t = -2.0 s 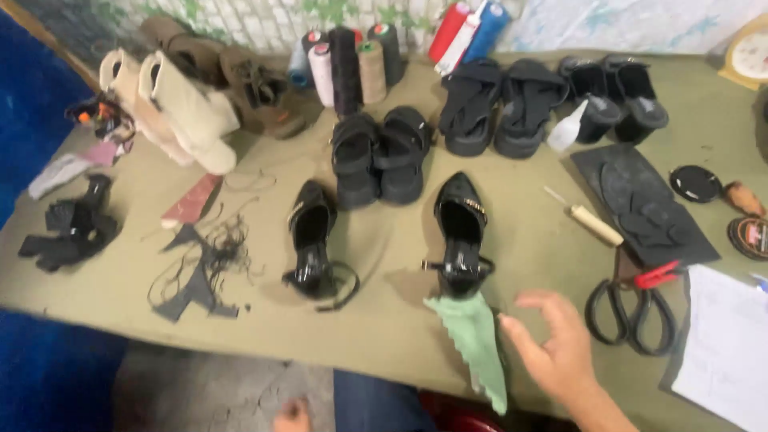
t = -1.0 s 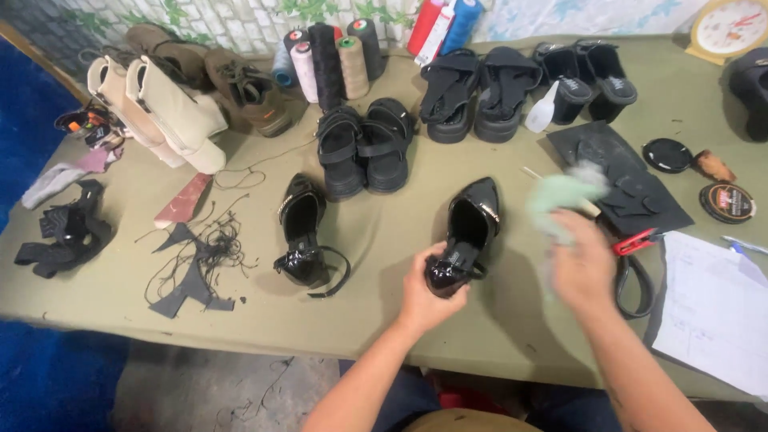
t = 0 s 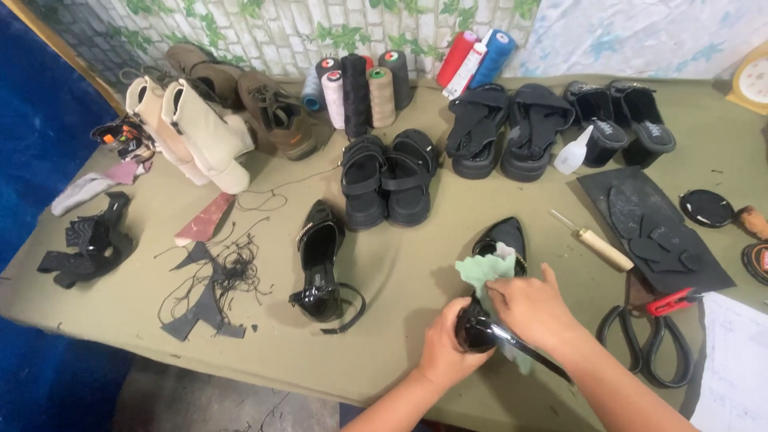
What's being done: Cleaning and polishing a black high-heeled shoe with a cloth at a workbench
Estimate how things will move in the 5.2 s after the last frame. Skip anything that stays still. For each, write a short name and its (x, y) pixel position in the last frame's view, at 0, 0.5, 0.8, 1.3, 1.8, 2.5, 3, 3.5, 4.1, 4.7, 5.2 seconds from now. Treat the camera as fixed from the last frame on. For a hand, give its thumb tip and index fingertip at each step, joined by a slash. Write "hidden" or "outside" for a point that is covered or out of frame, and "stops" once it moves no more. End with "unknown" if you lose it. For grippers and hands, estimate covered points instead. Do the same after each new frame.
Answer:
black patent high-heeled shoe: (490, 286) (490, 289) (491, 290) (493, 295) (494, 297) (489, 291) (449, 290) (458, 300) (455, 298) (472, 313) (469, 316)
green polishing cloth: (492, 278) (487, 257) (508, 295) (504, 286) (491, 278) (523, 352) (534, 360) (460, 289) (561, 247) (540, 273) (499, 274)
left hand: (491, 346)/(468, 302) (490, 346)/(465, 302) (491, 349)/(471, 305) (496, 351)/(477, 306) (492, 352)/(475, 308) (495, 344)/(459, 297) (402, 292)/(429, 290) (426, 308)/(436, 297) (408, 302)/(434, 297) (436, 329)/(437, 314) (447, 337)/(441, 320)
right hand: (496, 289)/(488, 291) (479, 279)/(483, 287) (501, 300)/(507, 308) (510, 295)/(499, 278) (506, 289)/(491, 283) (532, 340)/(528, 316) (536, 348)/(529, 320) (448, 321)/(442, 294) (602, 240)/(584, 236) (541, 266)/(536, 277) (503, 296)/(500, 267)

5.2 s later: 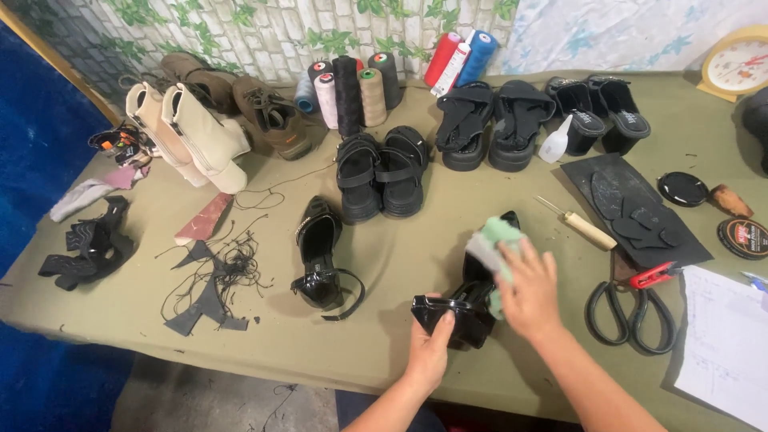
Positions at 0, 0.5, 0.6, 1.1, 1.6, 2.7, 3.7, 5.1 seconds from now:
black patent high-heeled shoe: (469, 292) (495, 293) (499, 294) (501, 294) (504, 290) (503, 289) (502, 290) (492, 280)
green polishing cloth: (496, 252) (487, 271) (489, 269) (487, 264) (498, 290) (494, 268) (495, 281) (601, 271)
left hand: (449, 315)/(443, 300) (506, 352)/(480, 308) (508, 353)/(479, 309) (520, 363)/(479, 302) (518, 349)/(480, 306) (515, 350)/(475, 304) (516, 351)/(475, 307) (479, 360)/(506, 330)
right hand: (500, 272)/(496, 247) (489, 282)/(492, 271) (484, 286)/(486, 276) (479, 288)/(491, 263) (502, 313)/(496, 299) (477, 285)/(488, 259) (500, 291)/(492, 289) (615, 239)/(596, 221)

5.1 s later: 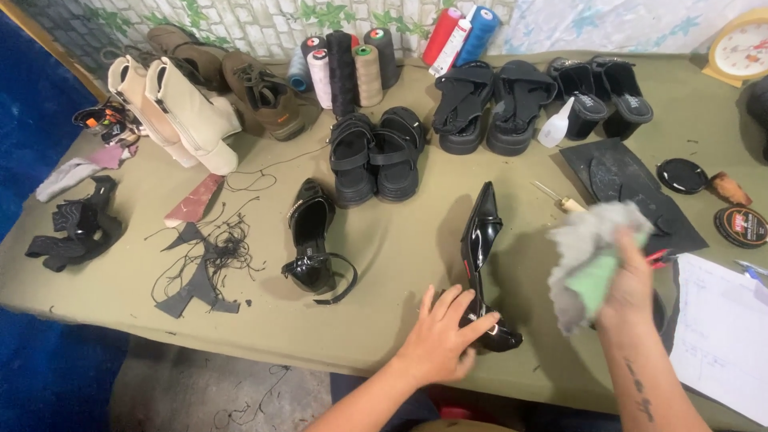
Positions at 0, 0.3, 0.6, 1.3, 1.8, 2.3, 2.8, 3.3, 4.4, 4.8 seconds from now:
black patent high-heeled shoe: (481, 266) (480, 279) (488, 268) (481, 267) (478, 261) (485, 270) (480, 267) (484, 265) (458, 253) (466, 253)
green polishing cloth: (590, 258) (487, 183) (468, 240) (465, 208) (470, 190) (463, 215) (471, 192) (480, 275) (468, 258) (577, 212)
left hand: (465, 345)/(493, 316) (515, 363)/(475, 304) (515, 342)/(473, 297) (512, 338)/(473, 291) (512, 342)/(473, 291) (510, 339)/(473, 292) (511, 341)/(473, 293) (511, 351)/(476, 299) (467, 297)/(428, 270) (437, 267)/(441, 268)
right hand: (605, 227)/(588, 208) (492, 207)/(487, 180) (464, 281)/(451, 270) (472, 243)/(461, 215) (463, 195)/(464, 177) (468, 251)/(455, 215) (464, 214)/(459, 192) (486, 299)/(467, 276) (475, 281)/(482, 249) (591, 203)/(580, 200)

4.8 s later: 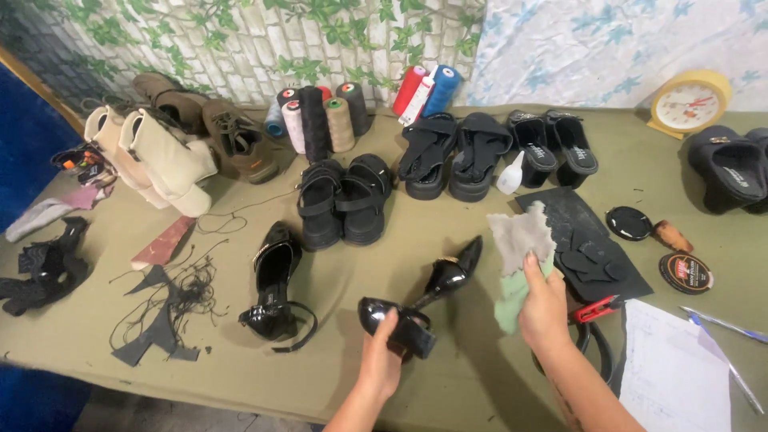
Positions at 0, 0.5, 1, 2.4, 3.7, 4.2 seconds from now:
green polishing cloth: (521, 262) (434, 246) (417, 287) (412, 242) (424, 314) (533, 281)
left hand: (393, 313)/(400, 313) (385, 344)/(336, 299) (413, 358)/(383, 339) (415, 351)/(376, 340) (410, 351)/(402, 335) (454, 323)/(437, 292)
right hand: (530, 255)/(525, 249) (437, 257)/(431, 247) (414, 326)/(403, 299) (420, 271)/(415, 242) (433, 349)/(409, 319) (531, 276)/(530, 265)

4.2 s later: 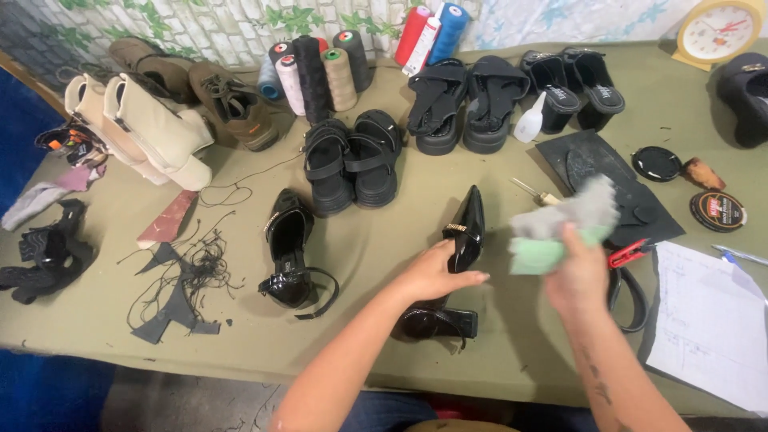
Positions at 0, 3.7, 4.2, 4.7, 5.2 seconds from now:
black patent high-heeled shoe: (450, 266) (432, 254) stops
green polishing cloth: (562, 228) (445, 196) stops
left hand: (488, 275)/(462, 246) (610, 372)/(592, 372) (617, 373)/(606, 373) (589, 401)/(595, 389) (440, 276)/(429, 243)

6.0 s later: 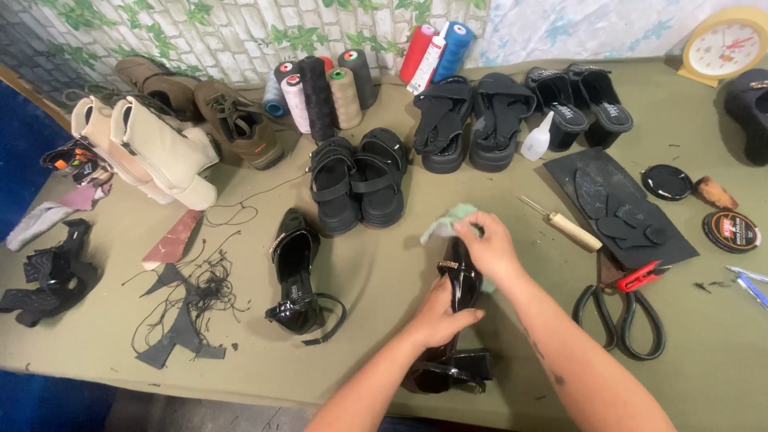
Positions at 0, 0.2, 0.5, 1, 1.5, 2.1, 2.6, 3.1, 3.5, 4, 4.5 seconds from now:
black patent high-heeled shoe: (456, 306) (454, 308) (456, 309) (458, 309) (456, 309) (427, 294) (455, 308) (432, 291) (459, 309) (466, 310) (480, 289)
green polishing cloth: (457, 228) (457, 230) (467, 270) (480, 280) (476, 242) (527, 290) (467, 228) (540, 273) (475, 248) (483, 266) (552, 227)
left hand: (478, 312)/(471, 282) (476, 308)/(471, 282) (475, 313)/(474, 296) (480, 315)/(477, 290) (477, 309)/(476, 280) (425, 296)/(436, 276) (473, 320)/(462, 299) (440, 311)/(444, 282) (488, 332)/(490, 318) (495, 340)/(496, 326) (490, 362)/(489, 309)
right hand: (456, 227)/(462, 228) (465, 234)/(466, 239) (470, 271)/(476, 279) (481, 268)/(485, 280) (473, 227)/(474, 239) (542, 254)/(516, 253) (469, 248)/(468, 221) (566, 268)/(566, 249) (472, 288)/(453, 259) (491, 289)/(483, 255) (538, 227)/(542, 217)

